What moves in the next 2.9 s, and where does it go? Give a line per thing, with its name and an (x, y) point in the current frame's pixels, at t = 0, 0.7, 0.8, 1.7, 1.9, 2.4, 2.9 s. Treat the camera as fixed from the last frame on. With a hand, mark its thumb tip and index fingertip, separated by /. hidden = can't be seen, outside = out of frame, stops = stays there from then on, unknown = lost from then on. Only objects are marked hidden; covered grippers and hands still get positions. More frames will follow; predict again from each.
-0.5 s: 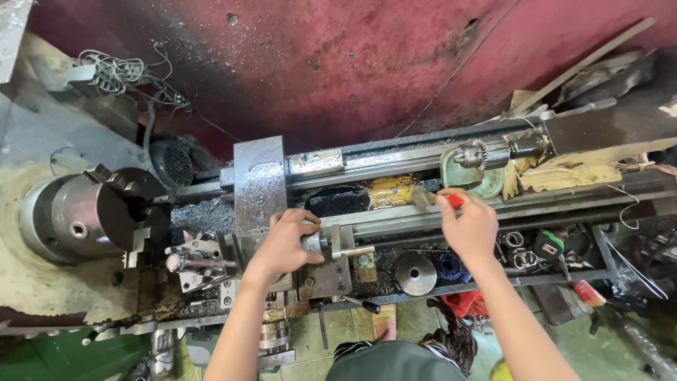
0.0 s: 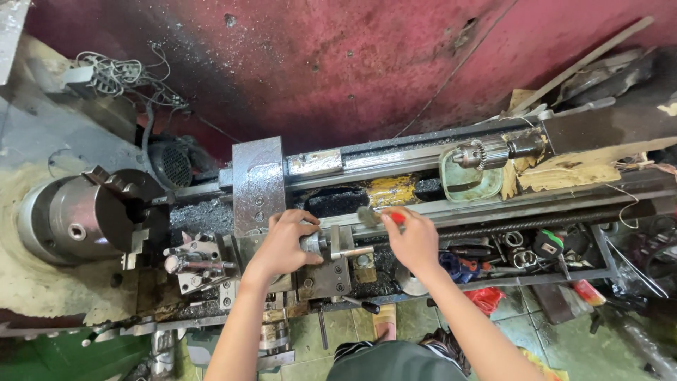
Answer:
small paintbrush with red handle: (383, 217) (421, 206) (416, 205) (383, 227) (414, 221) (442, 216) (465, 212)
right hand: (383, 216)/(381, 215) (422, 207)/(421, 204) (417, 206)/(416, 206) (386, 232)/(381, 227) (416, 225)/(411, 224) (444, 218)/(441, 217) (465, 210)/(467, 211)

